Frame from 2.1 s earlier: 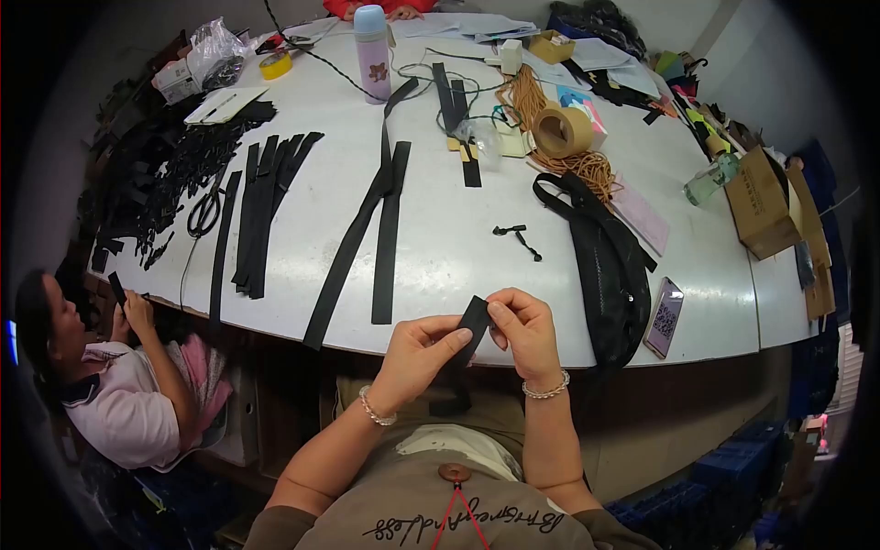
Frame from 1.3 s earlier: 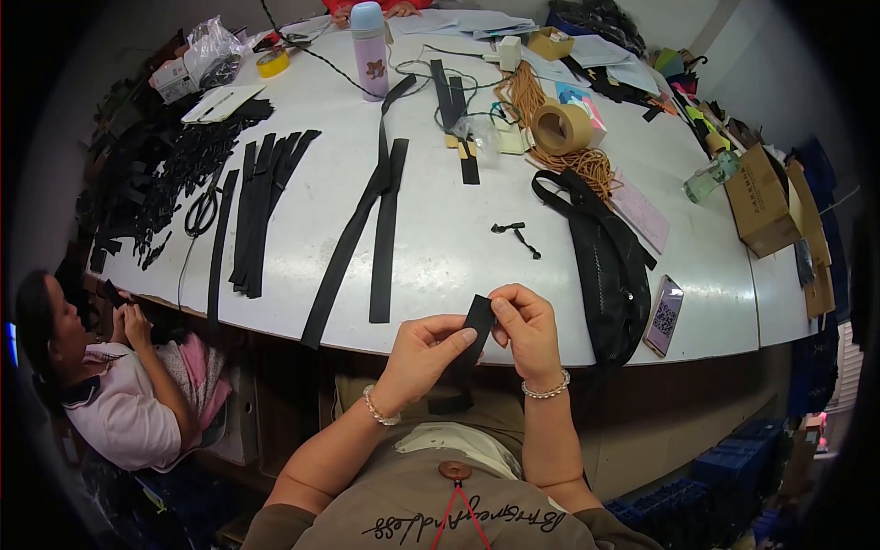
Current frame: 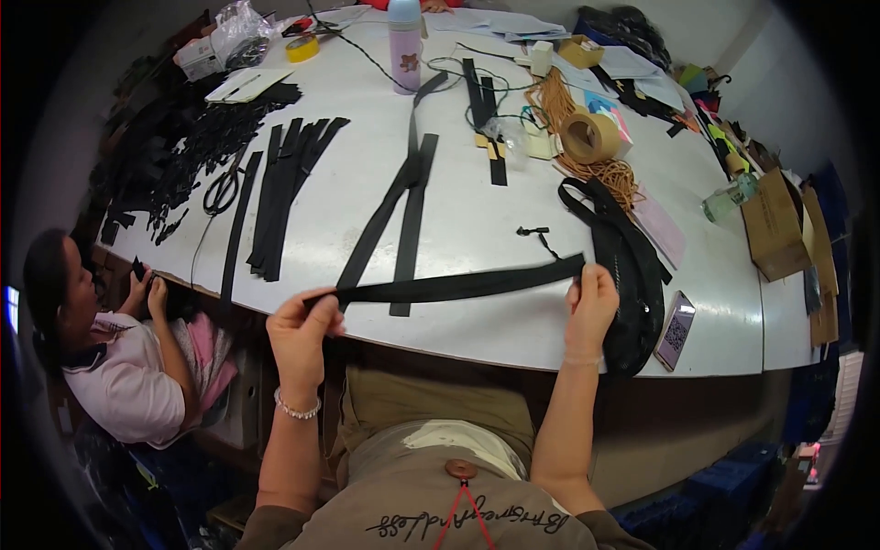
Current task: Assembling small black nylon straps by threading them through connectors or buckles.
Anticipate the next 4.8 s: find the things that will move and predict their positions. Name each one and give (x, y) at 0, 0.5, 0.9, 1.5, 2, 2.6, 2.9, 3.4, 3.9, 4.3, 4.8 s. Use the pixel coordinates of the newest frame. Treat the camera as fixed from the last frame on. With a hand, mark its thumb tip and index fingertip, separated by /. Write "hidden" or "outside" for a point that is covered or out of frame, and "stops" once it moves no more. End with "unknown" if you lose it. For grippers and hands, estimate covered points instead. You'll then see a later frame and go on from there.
black zipper strip: (447, 287) (448, 386) (439, 397) (436, 405) (478, 354) (463, 352) (462, 357) (469, 357) (463, 352) (474, 362) (472, 365)
black zipper slider with cord pull: hidden hidden hidden hidden hidden hidden hidden hidden (520, 317) (533, 302) (538, 290)
left hand: (342, 302)/(344, 296) (450, 298)/(440, 318) (453, 299)/(443, 325) (457, 301)/(451, 322) (442, 391)/(456, 359) (479, 320)/(476, 313) (482, 318)/(479, 312) (465, 309)/(466, 304) (471, 325)/(466, 314) (485, 339)/(479, 310) (485, 338)/(482, 311)
right hand: (589, 267)/(581, 273) (513, 354)/(511, 358) (509, 354)/(508, 358) (506, 355)/(505, 360) (549, 287)/(544, 293) (493, 311)/(492, 314) (492, 310)/(495, 320) (492, 310)/(490, 319) (528, 312)/(517, 294) (528, 311)/(526, 287) (539, 307)/(529, 289)

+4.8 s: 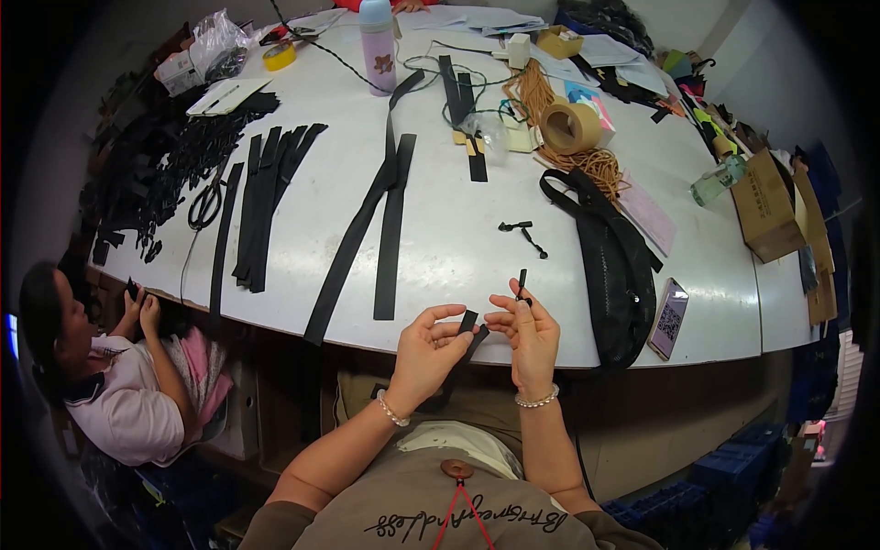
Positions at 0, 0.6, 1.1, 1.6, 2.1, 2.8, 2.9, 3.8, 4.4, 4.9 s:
black zipper strip: (458, 366) (456, 365) (456, 363) (455, 356) (453, 357) (456, 368) (456, 369) (459, 367) (465, 363) (474, 353)
black zipper slider with cord pull: (521, 286) (500, 303) (499, 306) (496, 311) (489, 314) (486, 317) (486, 317) (492, 322) (490, 312) (492, 319)
left hand: (470, 338)/(465, 310) (465, 335)/(463, 313) (466, 334)/(465, 314) (472, 325)/(475, 317) (471, 330)/(473, 324) (471, 337)/(470, 330) stops
right hand: (523, 303)/(512, 285) (496, 319)/(495, 292) (504, 310)/(497, 295) (491, 323)/(491, 313) (487, 329)/(486, 320) (486, 331)/(478, 323) (486, 331)/(478, 323) (502, 325)/(507, 318) (498, 323)/(492, 310) (492, 335)/(489, 321)

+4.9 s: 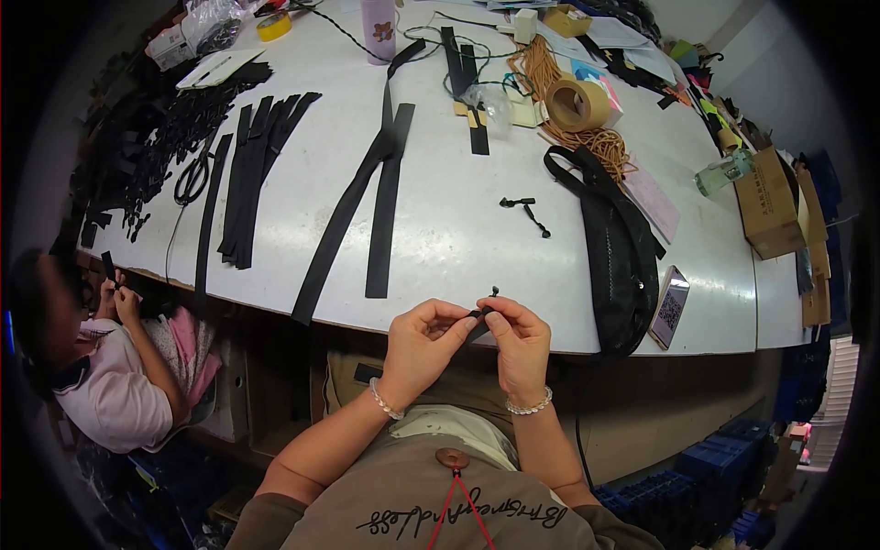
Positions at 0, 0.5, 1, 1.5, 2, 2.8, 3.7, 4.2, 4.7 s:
black zipper strip: (472, 335) (474, 334) (471, 337) (450, 336) (447, 338) (445, 337) (463, 338) stops
right hand: (491, 317)/(488, 302) (491, 319)/(488, 306) (486, 324)/(483, 311) (488, 324)/(487, 310) (488, 323)/(486, 310) (485, 322)/(482, 308) (477, 317)/(475, 302) (473, 320)/(475, 306) (478, 314)/(477, 306)

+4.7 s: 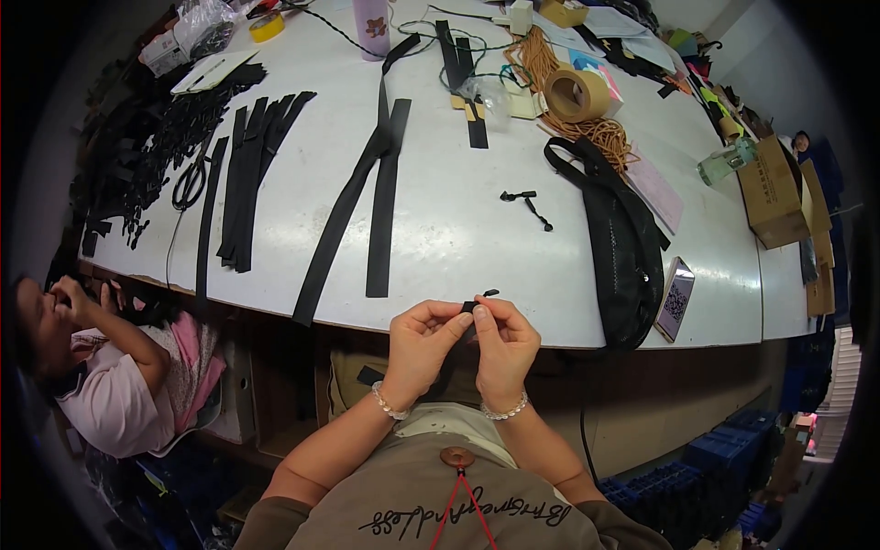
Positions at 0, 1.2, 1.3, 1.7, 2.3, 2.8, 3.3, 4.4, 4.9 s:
black zipper strip: (463, 340) (439, 342) (439, 342) (445, 349) (442, 352) (439, 348) (439, 353) stops
black zipper slider with cord pull: (484, 297) hidden hidden (455, 318) (452, 325) (451, 324) (450, 324) hidden hidden
left hand: (465, 319)/(464, 310) (444, 304)/(450, 289) (441, 306)/(449, 291) (446, 310)/(458, 301) (446, 315)/(456, 311) (440, 308)/(444, 300) (442, 314)/(448, 310) (438, 317)/(445, 311) (440, 321)/(446, 314)
right hand: (479, 311)/(478, 303) (461, 309)/(461, 312) (463, 309)/(462, 312) (463, 314)/(466, 318) (458, 327)/(468, 327) (453, 320)/(453, 324) (455, 321)/(462, 327) (452, 331)/(456, 333) (453, 334)/(460, 337)

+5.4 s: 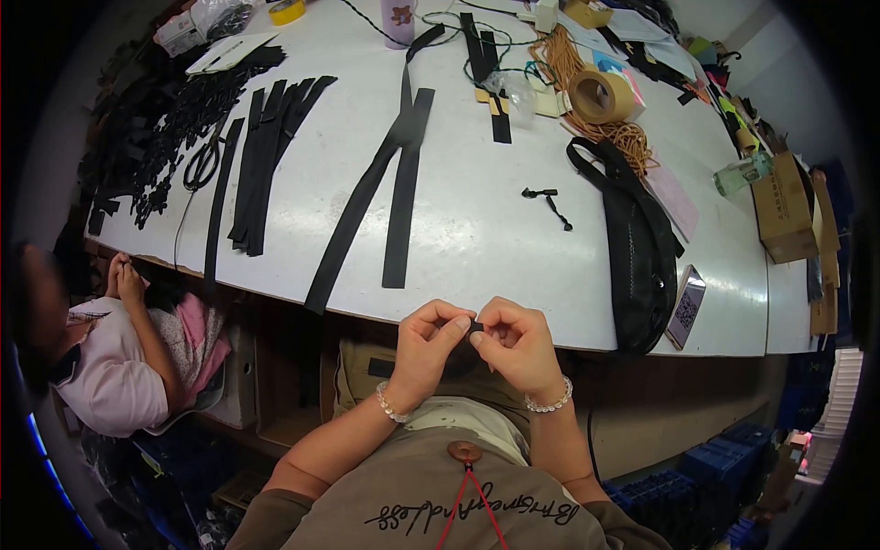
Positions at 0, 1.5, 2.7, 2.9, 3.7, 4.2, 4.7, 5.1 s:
black zipper strip: (462, 357) (461, 350) (462, 334) (458, 334) (461, 335) (458, 338) (451, 354) (451, 355)
black zipper slider with cord pull: hidden hidden (478, 313) (476, 306) (475, 313) (462, 301) hidden hidden
left hand: (465, 322)/(470, 318) (470, 331)/(472, 308) (475, 325)/(473, 315) (475, 326)/(472, 317) (470, 330)/(469, 314) (473, 330)/(478, 312) (458, 313)/(469, 300) (456, 313)/(466, 307)
right hand: (475, 336)/(486, 339) (484, 320)/(484, 319) (485, 321)/(493, 316) (482, 324)/(493, 317) (481, 325)/(488, 320) (481, 328)/(484, 317) (465, 329)/(468, 326) (466, 331)/(468, 328)

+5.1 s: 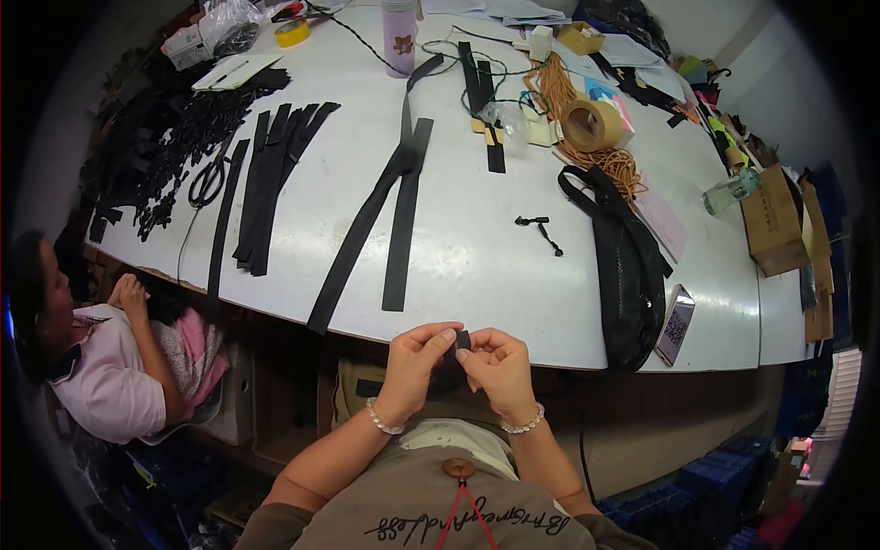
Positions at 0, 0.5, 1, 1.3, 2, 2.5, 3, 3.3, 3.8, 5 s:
black zipper strip: (448, 374) (452, 376) (459, 377) (460, 381) (457, 379) (456, 379) (461, 382) (457, 382) (458, 373) (455, 399)
left hand: (452, 334)/(463, 329) (457, 340)/(468, 335) (460, 355)/(466, 345) (460, 362)/(467, 355) (460, 373)/(461, 356) (460, 384)/(463, 372) (459, 379)/(465, 366) (456, 382)/(462, 373) (460, 373)/(461, 358) (460, 367)/(464, 369)
right hand: (463, 351)/(464, 348) (471, 348)/(470, 352) (474, 360)/(472, 367) (474, 364)/(475, 373) (479, 368)/(477, 364) (481, 375)/(481, 368) (475, 377)/(477, 377) (473, 378)/(474, 380) (478, 364)/(478, 363) (475, 369)/(471, 374)

